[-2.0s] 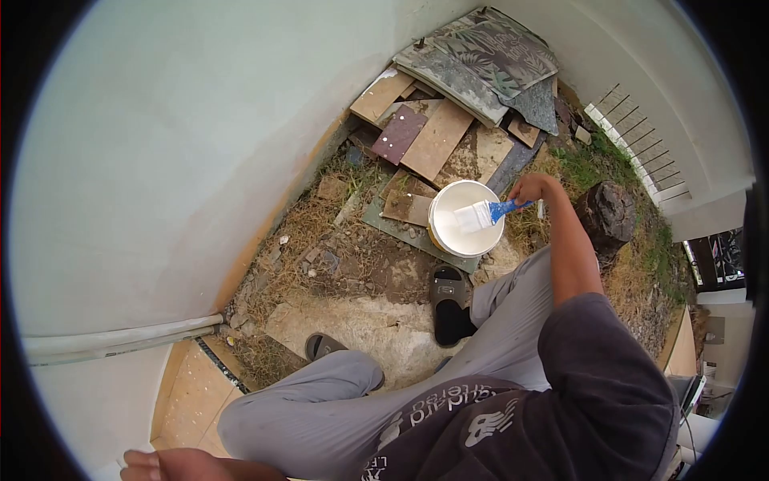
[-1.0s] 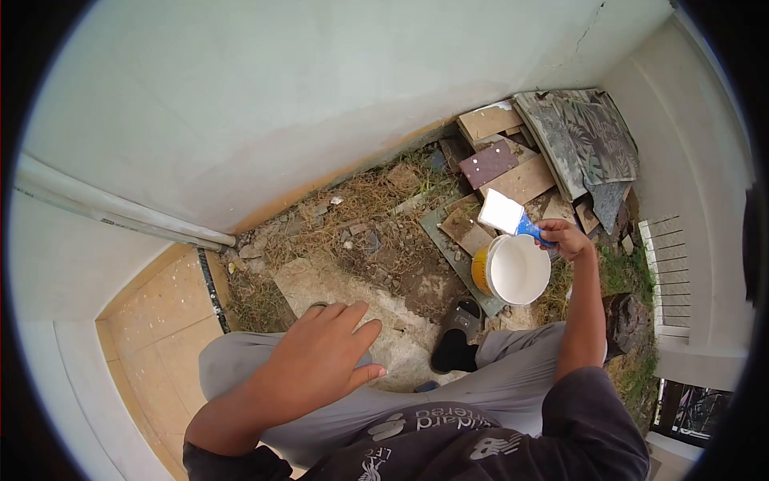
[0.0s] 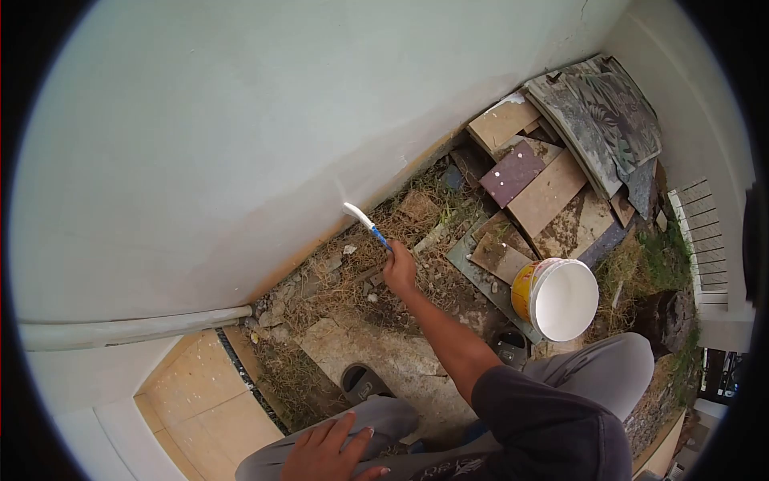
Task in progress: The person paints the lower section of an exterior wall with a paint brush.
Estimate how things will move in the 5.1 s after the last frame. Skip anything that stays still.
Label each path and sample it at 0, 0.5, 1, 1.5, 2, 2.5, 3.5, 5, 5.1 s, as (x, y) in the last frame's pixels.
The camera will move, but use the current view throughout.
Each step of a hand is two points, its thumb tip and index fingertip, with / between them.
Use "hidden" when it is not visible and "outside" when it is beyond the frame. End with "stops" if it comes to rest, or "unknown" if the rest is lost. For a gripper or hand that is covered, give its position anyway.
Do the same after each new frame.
blue-handled paint brush: (373, 228) (473, 149) (367, 220) (243, 319) (318, 261) (274, 295) (287, 275) (398, 203) (359, 221)
left hand: (379, 471)/(363, 432) (375, 458)/(361, 418) (378, 472)/(367, 433) (363, 478)/(356, 434) (348, 473)/(342, 430) (352, 472)/(344, 430) (348, 466)/(335, 430) outside/(360, 442) outside/(358, 440)
right hand: (389, 253)/(388, 246) (476, 173)/(480, 168) (379, 245)/(378, 239) (267, 337)/(261, 329) (336, 282)/(336, 277) (291, 315)/(288, 309) (309, 295)/(306, 287) (402, 231)/(405, 225) (364, 249)/(367, 243)

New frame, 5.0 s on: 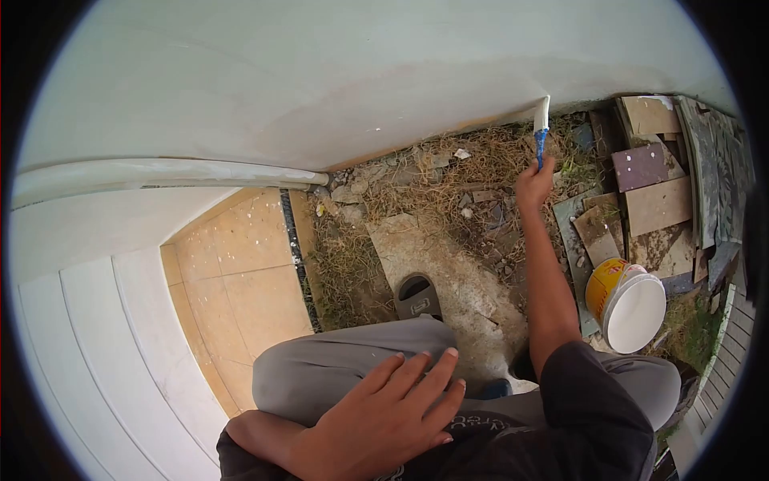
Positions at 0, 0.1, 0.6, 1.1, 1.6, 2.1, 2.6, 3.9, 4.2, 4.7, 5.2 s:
blue-handled paint brush: (541, 132) (497, 131) (308, 185) (422, 142) (411, 143) (393, 135) (617, 127) (476, 137) (588, 129) (598, 127) (689, 123)
left hand: (440, 439)/(457, 387) (450, 441)/(454, 384) (430, 426)/(433, 374) (430, 426)/(432, 371) (447, 441)/(451, 386) (442, 431)/(450, 377) (462, 424)/(471, 369) (453, 416)/(462, 358) (462, 417)/(472, 364) (483, 415)/(498, 361) (482, 408)/(499, 353)
right hand: (534, 161)/(539, 157) (491, 161)/(495, 156) (336, 211)/(328, 198) (441, 175)/(440, 164) (415, 179)/(417, 168) (430, 166)/(423, 153) (613, 151)/(617, 147) (496, 167)/(494, 156) (585, 159)/(590, 154) (604, 159)/(606, 150) (682, 137)/(684, 137)

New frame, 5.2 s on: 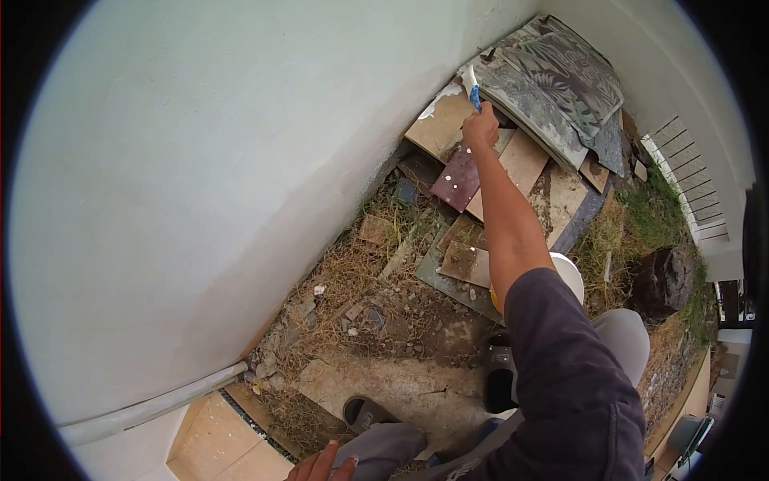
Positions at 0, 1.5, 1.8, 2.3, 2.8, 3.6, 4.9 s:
blue-handled paint brush: (473, 90) (458, 86) (389, 166) (365, 299) (544, 275) (575, 286) (571, 294)
left hand: outside/(348, 461) outside/(345, 458) outside/(347, 472) outside outside outside/(355, 463) outside
right hand: (475, 111)/(479, 107) (465, 105)/(468, 99) (399, 191)/(401, 182) (388, 311)/(384, 305) (587, 270)/(581, 269) (603, 267)/(599, 271) (591, 282)/(588, 279)

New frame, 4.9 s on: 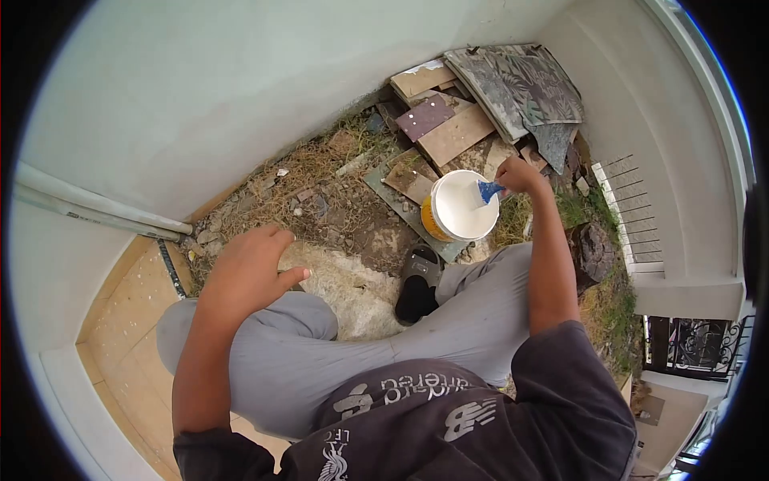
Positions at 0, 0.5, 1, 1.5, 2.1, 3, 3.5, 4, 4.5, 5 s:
blue-handled paint brush: (485, 191) (460, 207) (480, 199) (464, 201) (467, 201) (511, 214) (523, 208) (515, 188) (278, 93) (151, 182)
left hand: (305, 275)/(288, 242) (295, 254)/(276, 225) (277, 244)/(257, 219) (286, 248)/(266, 223) (285, 254)/(265, 229) (302, 261)/(284, 234) (307, 265)/(290, 238) (306, 268)/(285, 249) (303, 262)/(278, 244) (276, 267)/(256, 244)
right hand: (502, 183)/(500, 184) (470, 201)/(473, 199) (498, 190)/(494, 190) (485, 195)/(479, 197) (490, 196)/(484, 196) (535, 215)/(527, 215) (546, 202)/(540, 202) (536, 196)/(528, 195) (313, 107)/(304, 101) (170, 203)/(167, 192)

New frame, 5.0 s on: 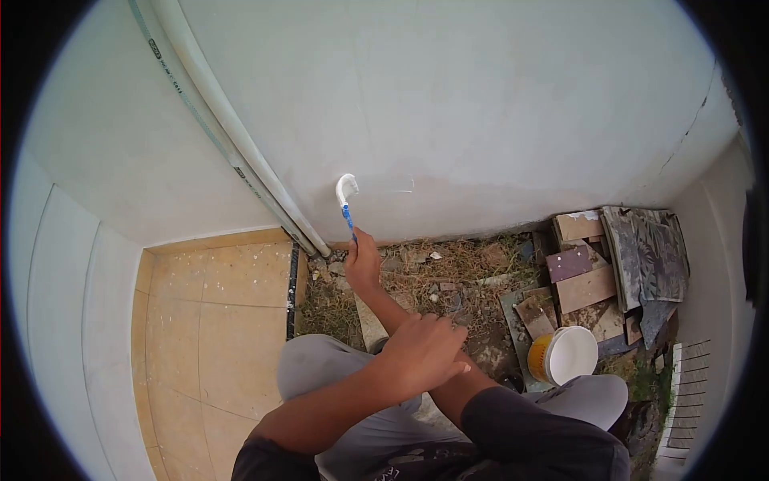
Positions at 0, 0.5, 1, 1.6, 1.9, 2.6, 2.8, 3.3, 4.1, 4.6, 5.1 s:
blue-handled paint brush: (345, 208) (376, 195) (523, 206) (323, 211) (307, 214) (476, 192) (512, 210) (338, 196) (306, 218) (327, 241) (346, 232)
left hand: (463, 365)/(452, 339) (457, 354)/(446, 323) (461, 365)/(448, 338) (460, 360)/(445, 337) (463, 355)/(448, 330) (450, 367)/(439, 335) (444, 367)/(430, 341) (444, 364)/(425, 342) (438, 360)/(427, 333) (434, 367)/(427, 332) (432, 356)/(424, 322)
right hand: (354, 238)/(356, 226) (397, 222)/(397, 211) (523, 231)/(529, 224) (340, 241)/(338, 225) (328, 239)/(325, 224) (490, 218)/(491, 209) (508, 233)/(514, 226) (344, 230)/(347, 214) (321, 250)/(321, 231) (339, 261)/(339, 252) (361, 254)/(361, 242)

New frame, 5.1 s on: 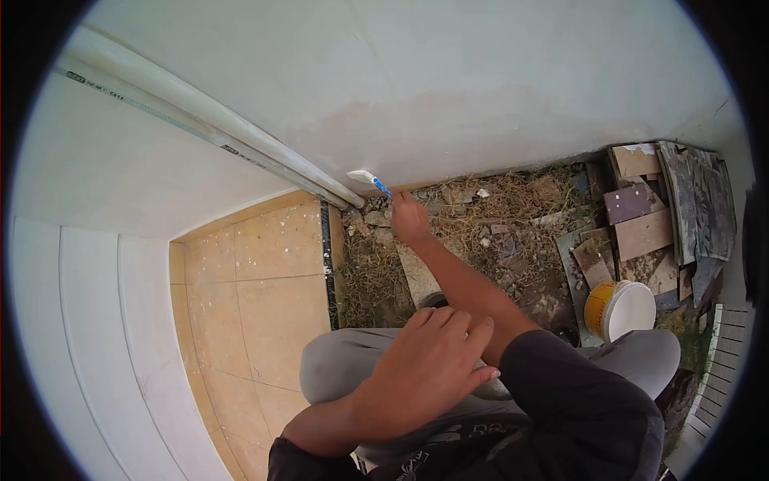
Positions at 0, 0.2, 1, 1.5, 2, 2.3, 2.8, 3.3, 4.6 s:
blue-handled paint brush: (376, 183) (439, 178) (374, 185) (590, 166) (468, 155) (357, 163) (604, 135) (358, 136) (693, 197)
left hand: (492, 373)/(484, 326) (489, 383)/(481, 336) (506, 373)/(496, 324) (527, 383)/(515, 335) (549, 389)/(542, 345) (545, 373)/(535, 332) (515, 394)/(504, 359) (501, 392)/(489, 359) (522, 393)/(508, 358)
right hand: (397, 206)/(396, 192) (450, 208)/(454, 197) (402, 212)/(395, 196) (592, 190)/(594, 183) (472, 196)/(476, 180) (395, 200)/(389, 180) (604, 169)/(609, 158) (371, 188)/(374, 168) (705, 224)/(704, 220)

